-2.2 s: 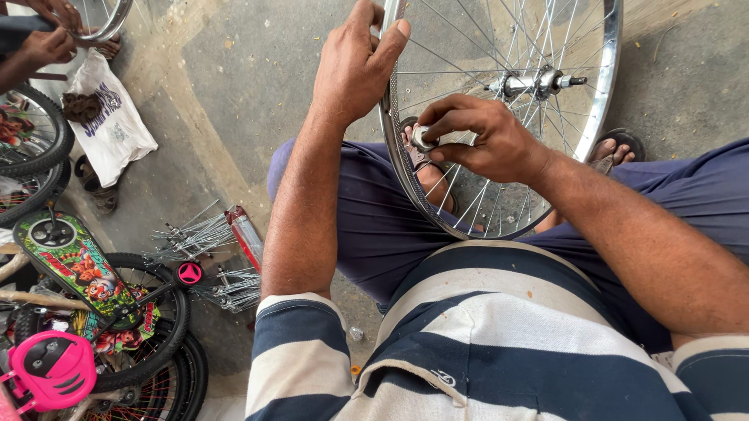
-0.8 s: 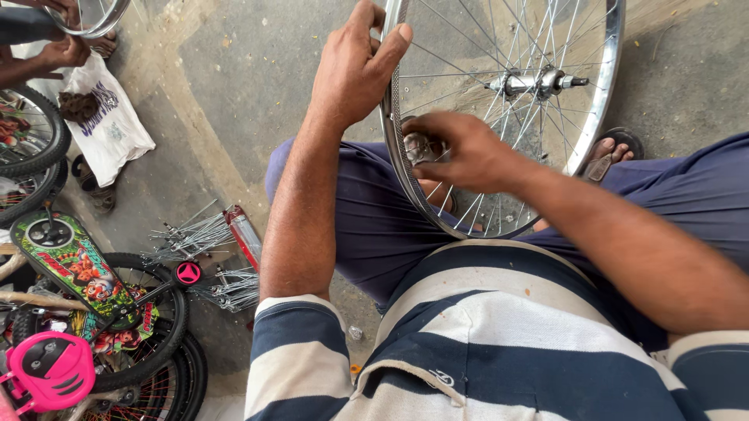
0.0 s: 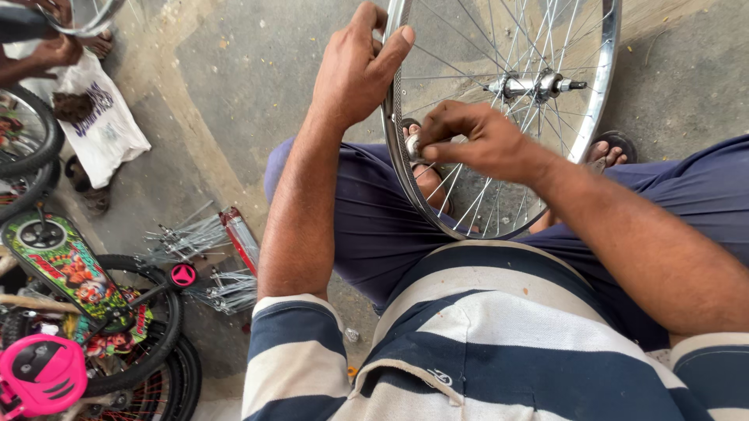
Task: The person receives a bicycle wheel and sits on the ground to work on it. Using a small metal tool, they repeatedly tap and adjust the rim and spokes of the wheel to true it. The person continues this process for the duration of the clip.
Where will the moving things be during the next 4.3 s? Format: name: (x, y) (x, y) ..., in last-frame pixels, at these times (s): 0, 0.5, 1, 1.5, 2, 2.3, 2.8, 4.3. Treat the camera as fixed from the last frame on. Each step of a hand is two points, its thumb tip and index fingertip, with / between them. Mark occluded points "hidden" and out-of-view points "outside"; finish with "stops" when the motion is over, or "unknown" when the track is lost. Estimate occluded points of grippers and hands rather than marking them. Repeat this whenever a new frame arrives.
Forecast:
silver spoked bicycle wheel: (522, 87) (522, 89) (530, 85) (533, 92) (534, 85) stops
small round metal spoke wrench: (415, 147) (423, 149) (426, 147) (434, 155) (420, 137) (426, 144) stops
left hand: (409, 31)/(387, 27) (411, 33)/(389, 27) (414, 29)/(392, 24) (421, 52)/(400, 8) (417, 62)/(399, 16) (416, 61)/(399, 15) (419, 52)/(402, 17) (424, 42)/(405, 15)
right hand: (418, 164)/(415, 149) (420, 167)/(420, 138) (418, 167)/(416, 133) (442, 169)/(439, 157) (429, 147)/(424, 138) (422, 161)/(420, 134) (423, 159)/(420, 140) (423, 159)/(423, 142)

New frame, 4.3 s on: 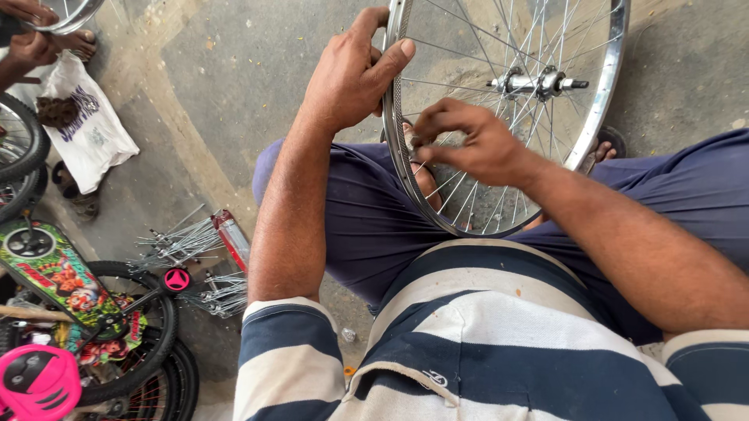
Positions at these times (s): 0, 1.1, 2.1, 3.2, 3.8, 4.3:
left hand: (410, 44)/(391, 16) (418, 11)/(392, 6) (406, 58)/(386, 29) stops
right hand: (412, 162)/(412, 143) (411, 169)/(406, 139) (417, 164)/(416, 142) (413, 165)/(419, 147) (422, 165)/(424, 145) (424, 149)/(417, 145)

